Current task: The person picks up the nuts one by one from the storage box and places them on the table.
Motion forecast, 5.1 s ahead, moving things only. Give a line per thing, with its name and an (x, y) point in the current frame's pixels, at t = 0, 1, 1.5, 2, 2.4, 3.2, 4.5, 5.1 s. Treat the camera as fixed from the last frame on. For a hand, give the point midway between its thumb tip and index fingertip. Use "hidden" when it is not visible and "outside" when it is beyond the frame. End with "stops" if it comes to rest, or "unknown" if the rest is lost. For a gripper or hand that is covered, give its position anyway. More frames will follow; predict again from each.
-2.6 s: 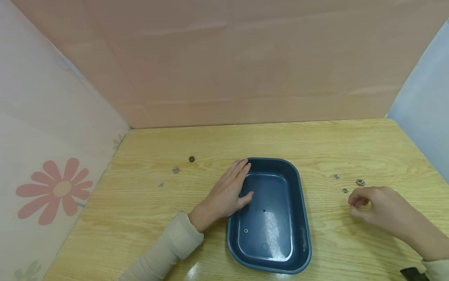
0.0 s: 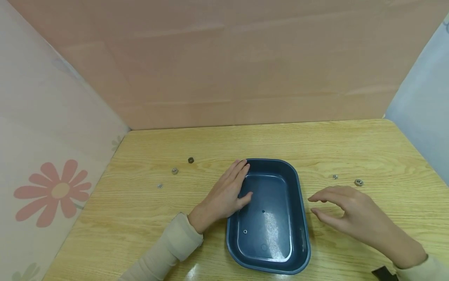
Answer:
right hand: (317, 209) (279, 221) (263, 229) (254, 234) (250, 234) (249, 236) (258, 236) (252, 232)

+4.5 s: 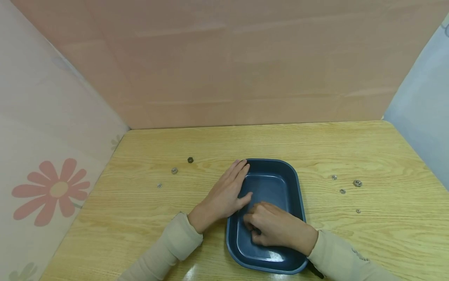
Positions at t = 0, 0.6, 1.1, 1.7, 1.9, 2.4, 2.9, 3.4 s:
small silver nut: hidden hidden hidden (263, 213) (267, 211) (282, 194) (298, 181) (311, 176)
right hand: (258, 235) (252, 232) (257, 233) (267, 216) (271, 214) (286, 197) (301, 180) (314, 178)

